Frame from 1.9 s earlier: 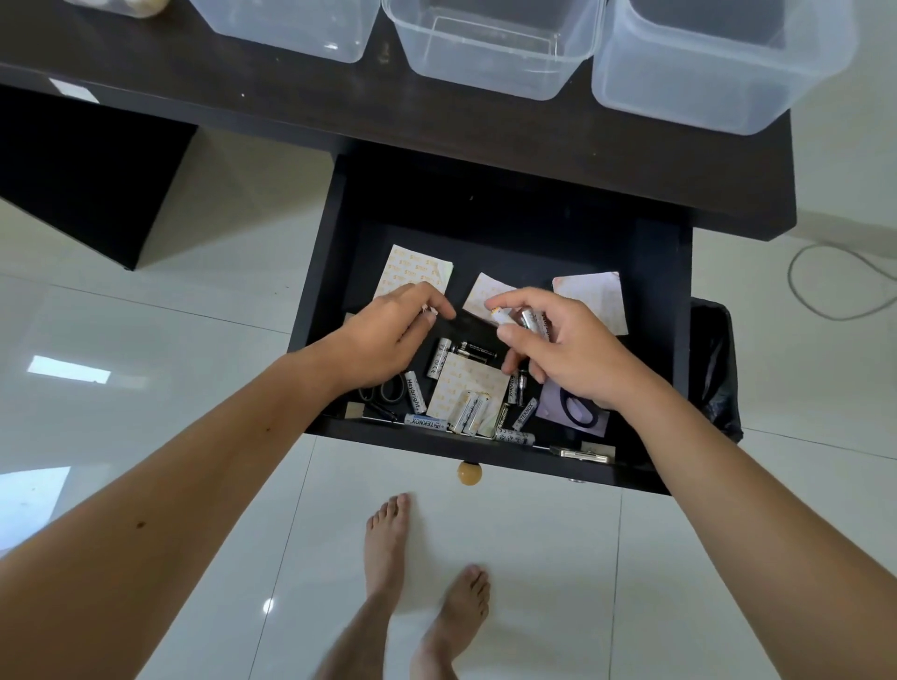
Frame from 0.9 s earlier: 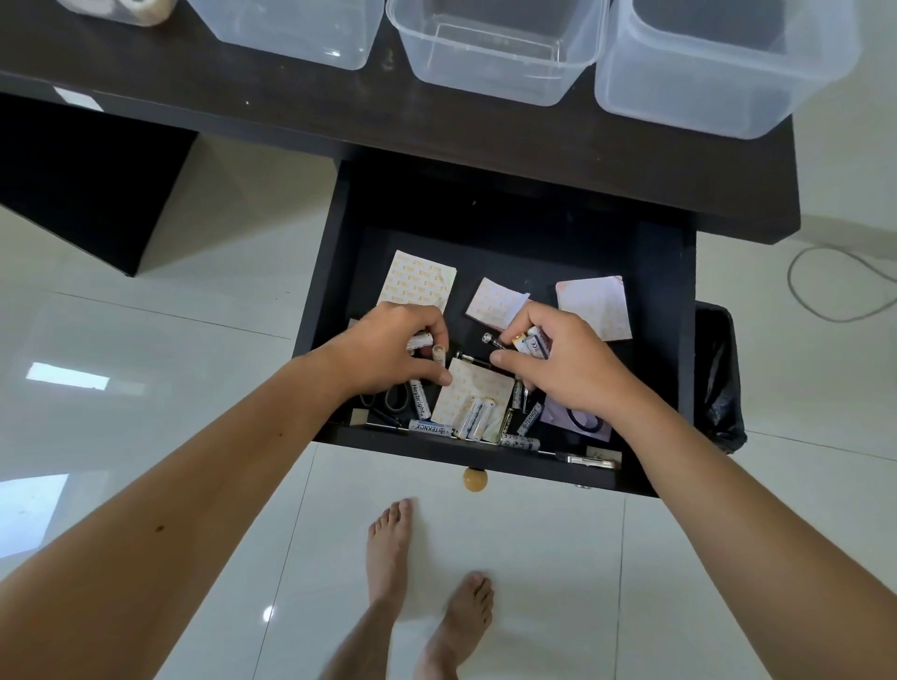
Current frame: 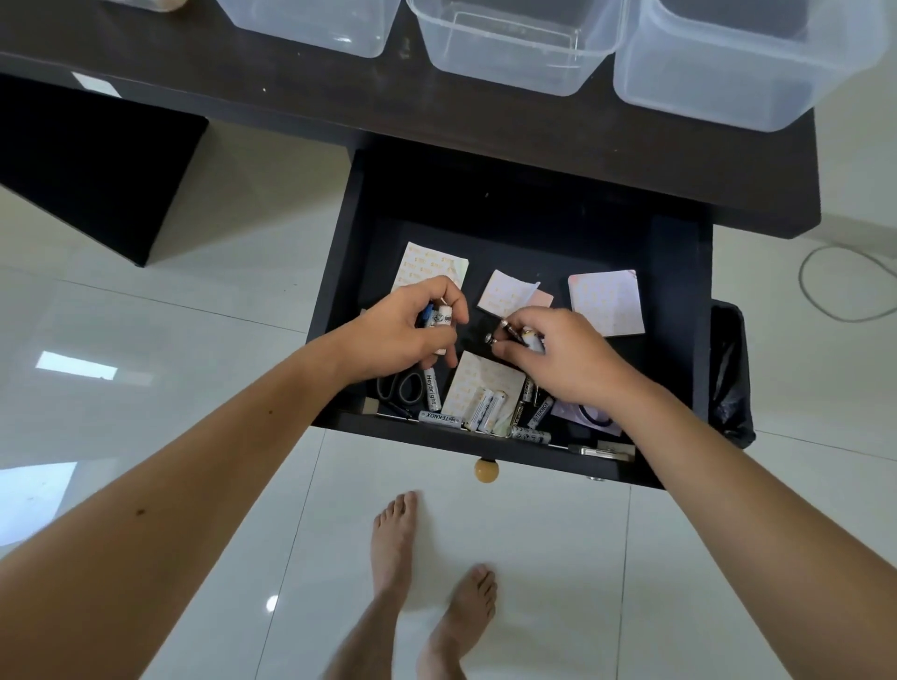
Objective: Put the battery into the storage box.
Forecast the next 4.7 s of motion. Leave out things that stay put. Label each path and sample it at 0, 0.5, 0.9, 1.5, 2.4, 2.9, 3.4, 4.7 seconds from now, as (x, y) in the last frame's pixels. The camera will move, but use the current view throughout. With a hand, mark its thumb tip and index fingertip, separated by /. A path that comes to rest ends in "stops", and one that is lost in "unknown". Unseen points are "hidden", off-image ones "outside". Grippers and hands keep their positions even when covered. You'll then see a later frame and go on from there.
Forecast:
bunch of batteries: (437, 320) (449, 369) (465, 378) (455, 384) (439, 331) (428, 333) (417, 351) (445, 343)
bunch of batteries: (526, 336) (566, 360) (558, 368) (541, 379) (565, 352) (580, 356) (564, 364) (587, 344)
left hand: (445, 341)/(460, 329) (482, 408)/(491, 377) (483, 425)/(495, 385) (469, 422)/(476, 398) (463, 324)/(484, 323) (469, 367)/(463, 350) (437, 400)/(449, 350) (469, 370)/(465, 340)
right hand: (494, 344)/(498, 345) (535, 360)/(515, 351) (524, 388)/(537, 377) (503, 407)/(500, 387) (538, 350)/(537, 346) (536, 384)/(541, 358) (524, 395)/(545, 376) (547, 349)/(558, 342)

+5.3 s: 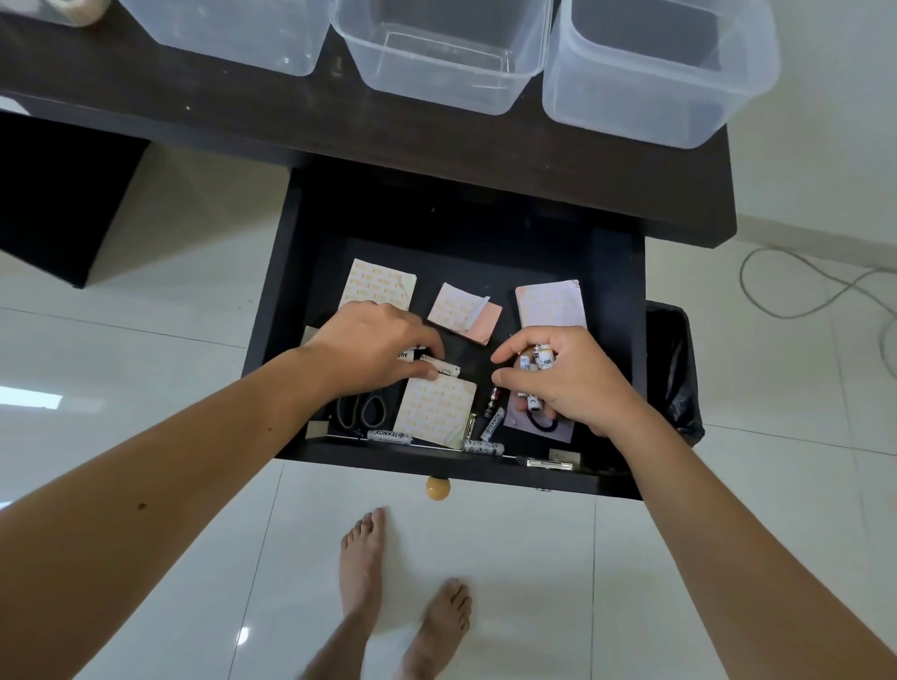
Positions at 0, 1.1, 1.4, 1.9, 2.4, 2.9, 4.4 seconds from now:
bunch of batteries: (416, 356) (410, 322) (411, 347) (382, 385) (389, 409) (392, 409) (395, 394)
bunch of batteries: (537, 366) (538, 383) (533, 376) (527, 390) (516, 416) (516, 420) (525, 391)
left hand: (441, 369)/(443, 349) (439, 330)/(456, 323) (451, 357)/(443, 356) (407, 426)/(410, 416) (407, 440)/(420, 436) (403, 435)/(413, 429) (433, 416)/(419, 405)
right hand: (495, 380)/(498, 366) (493, 389)/(509, 389) (487, 393)/(492, 393) (479, 391)/(494, 398) (484, 445)/(472, 431) (483, 448)/(476, 442) (484, 416)/(506, 402)

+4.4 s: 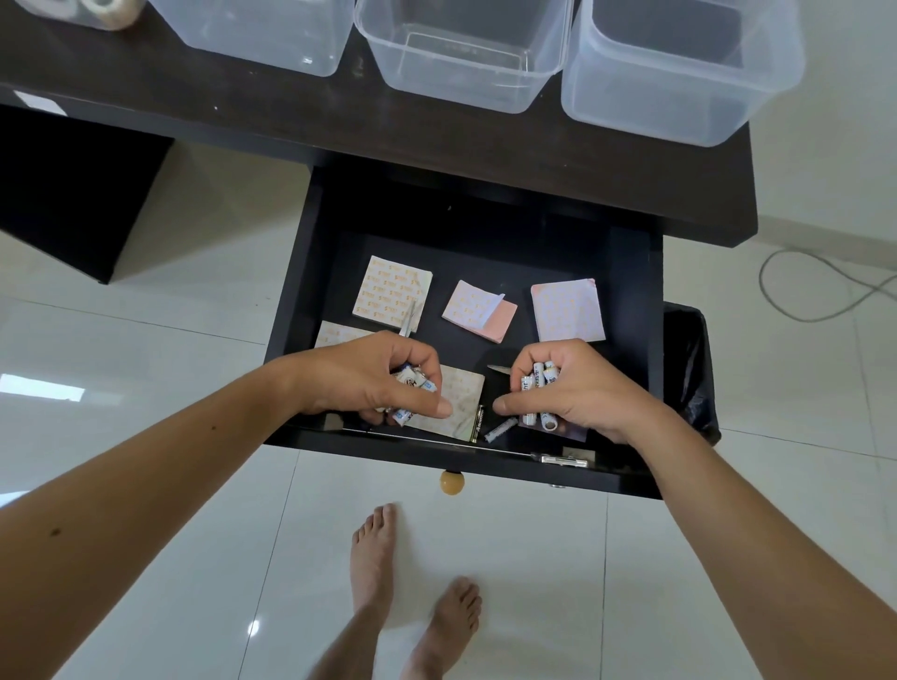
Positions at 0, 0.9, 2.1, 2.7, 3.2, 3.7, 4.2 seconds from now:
bunch of batteries: (411, 388) (439, 379) (405, 330) (300, 254) (227, 272) (230, 294) (245, 312)
bunch of batteries: (540, 388) (531, 400) (596, 357) (534, 292) (396, 373) (392, 392) (384, 394)
left hand: (447, 411)/(434, 400) (465, 414)/(463, 395) (441, 363)/(435, 351) (332, 231)/(346, 231) (264, 251)/(265, 268) (264, 275)/(266, 283) (276, 295)/(278, 302)
right hand: (498, 412)/(520, 399) (503, 429)/(507, 415) (546, 349)/(572, 354) (479, 284)/(471, 260) (349, 389)/(350, 381) (350, 409)/(359, 403) (351, 418)/(347, 398)

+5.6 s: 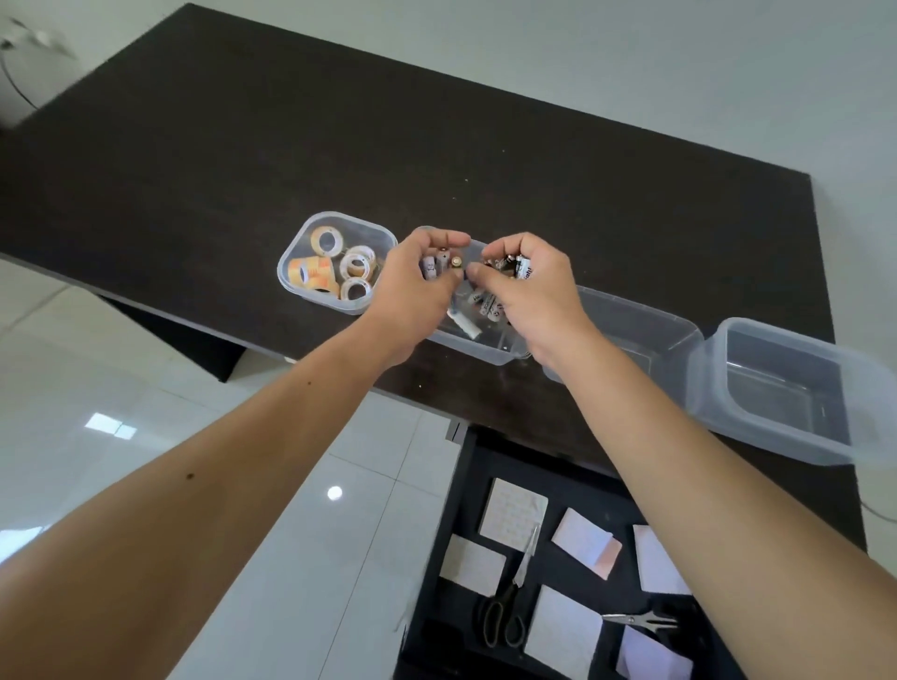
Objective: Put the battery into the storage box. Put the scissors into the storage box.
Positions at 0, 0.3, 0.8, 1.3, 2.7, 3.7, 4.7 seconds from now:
bunch of batteries: (440, 265) (449, 318) stops
bunch of batteries: (507, 269) (472, 321) stops
large black-handled scissors: (509, 596) (509, 596) (509, 596) (509, 596) (519, 605) (625, 348) (605, 369)
small black-handled scissors: (652, 621) (652, 621) (652, 621) (652, 621) (641, 629) (732, 464) (617, 347)
left hand: (455, 272)/(463, 241) (455, 277)/(460, 233) (457, 285)/(462, 251) (542, 455)/(543, 438) (534, 587)/(527, 580) (655, 346)/(656, 343) (566, 403)/(570, 380)
right hand: (470, 268)/(483, 259) (473, 274)/(477, 259) (524, 306)/(527, 297) (600, 506)/(608, 492) (624, 619)/(624, 617) (699, 460)/(703, 456) (608, 352)/(608, 348)

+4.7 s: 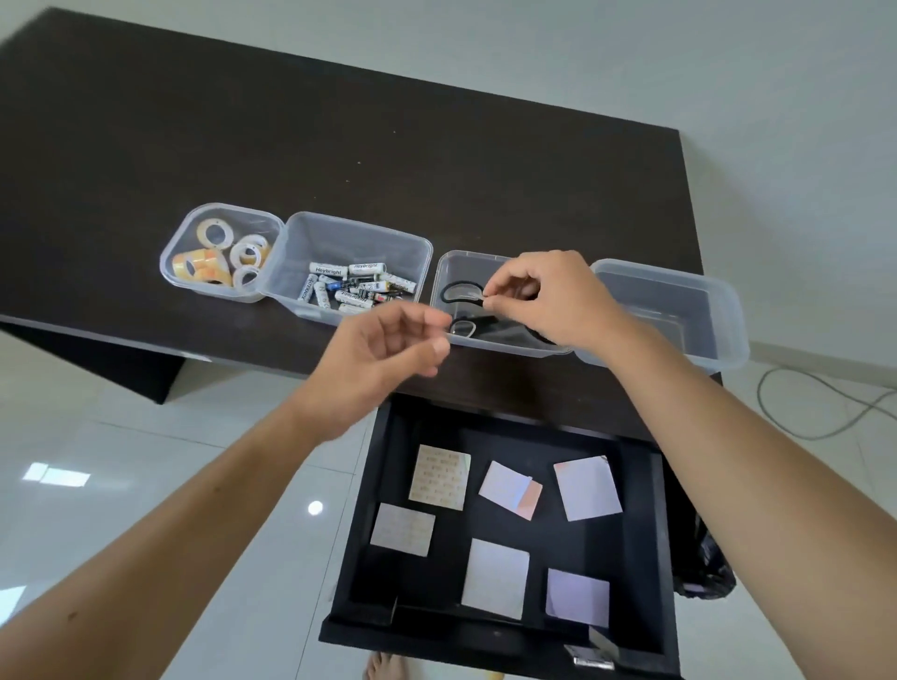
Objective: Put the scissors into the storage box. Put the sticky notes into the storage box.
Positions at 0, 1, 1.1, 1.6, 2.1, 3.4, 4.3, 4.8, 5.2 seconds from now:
small black-handled scissors: (498, 297) (516, 321) stops
square patterned sticky note pad: (440, 477) (440, 477) (440, 477) (443, 484) (445, 499) (470, 523) (468, 516) (468, 527) (471, 526)
square patterned sticky note pad: (496, 578) (496, 578) (496, 578) (494, 582) (497, 586) (487, 519) (483, 510) (476, 526) (480, 527)
square pale lilac sticky note pad: (587, 488) (587, 488) (587, 488) (587, 488) (587, 488) (584, 495) (576, 513) (509, 518) (488, 517)
left hand: (440, 349)/(445, 329) (449, 501)/(459, 446) (451, 499)/(452, 439) (454, 503)/(448, 442) (447, 498)/(461, 469) (478, 523)/(486, 481) (475, 513)/(487, 488) (490, 523)/(489, 490) (483, 529)/(487, 484)
right hand: (488, 302)/(488, 299) (526, 563)/(524, 547) (525, 568)/(524, 550) (516, 581)/(512, 544) (510, 582)/(505, 552) (577, 515)/(562, 479) (573, 514)/(552, 494) (514, 503)/(508, 486) (490, 503)/(501, 487)

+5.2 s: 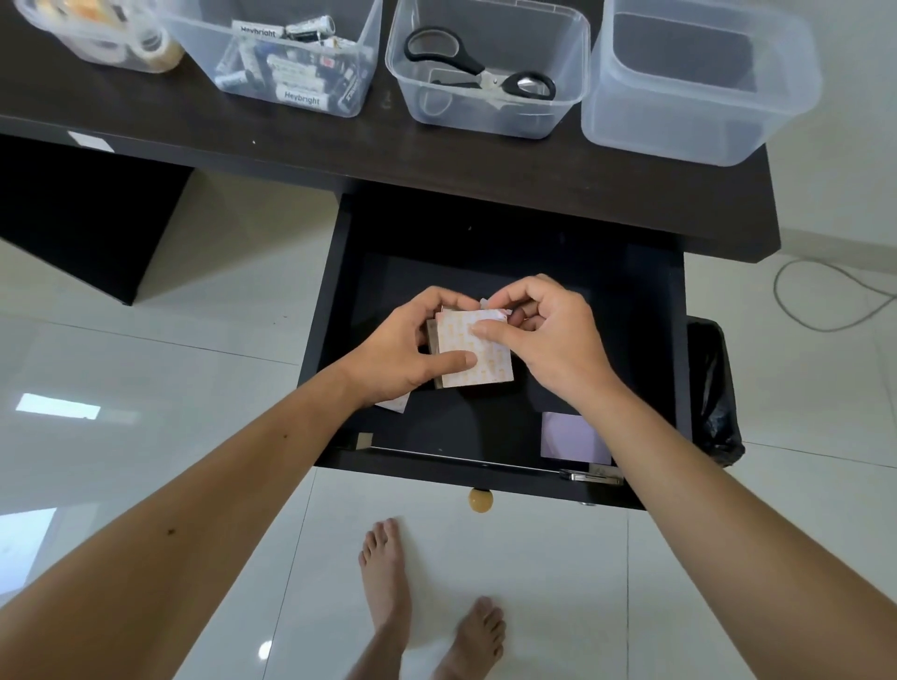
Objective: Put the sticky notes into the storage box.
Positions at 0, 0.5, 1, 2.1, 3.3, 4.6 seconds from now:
square patterned sticky note pad: (454, 353) (424, 345) (437, 363) (397, 332) (341, 276) (477, 348)
square patterned sticky note pad: (464, 351) (436, 343) (444, 359) (407, 325) (350, 269) (486, 344)
square pale lilac sticky note pad: (475, 346) (434, 337) (441, 355) (399, 319) (338, 262) (480, 337)
small pink sticky note pad: (506, 328) (503, 327) (517, 337) (413, 300) (340, 240) (488, 326)
small patterned sticky note pad: (394, 400) (394, 400) (394, 400) (394, 400) (398, 384) (498, 327)
left hand: (469, 358)/(474, 310) (431, 350)/(425, 300) (437, 368)/(426, 319) (402, 345)/(407, 270) (342, 285)/(341, 217) (477, 362)/(484, 300)
right hand: (477, 328)/(489, 310) (500, 343)/(516, 305) (530, 343)/(527, 322) (437, 291)/(437, 266) (422, 385)/(410, 368) (547, 424)/(535, 397)

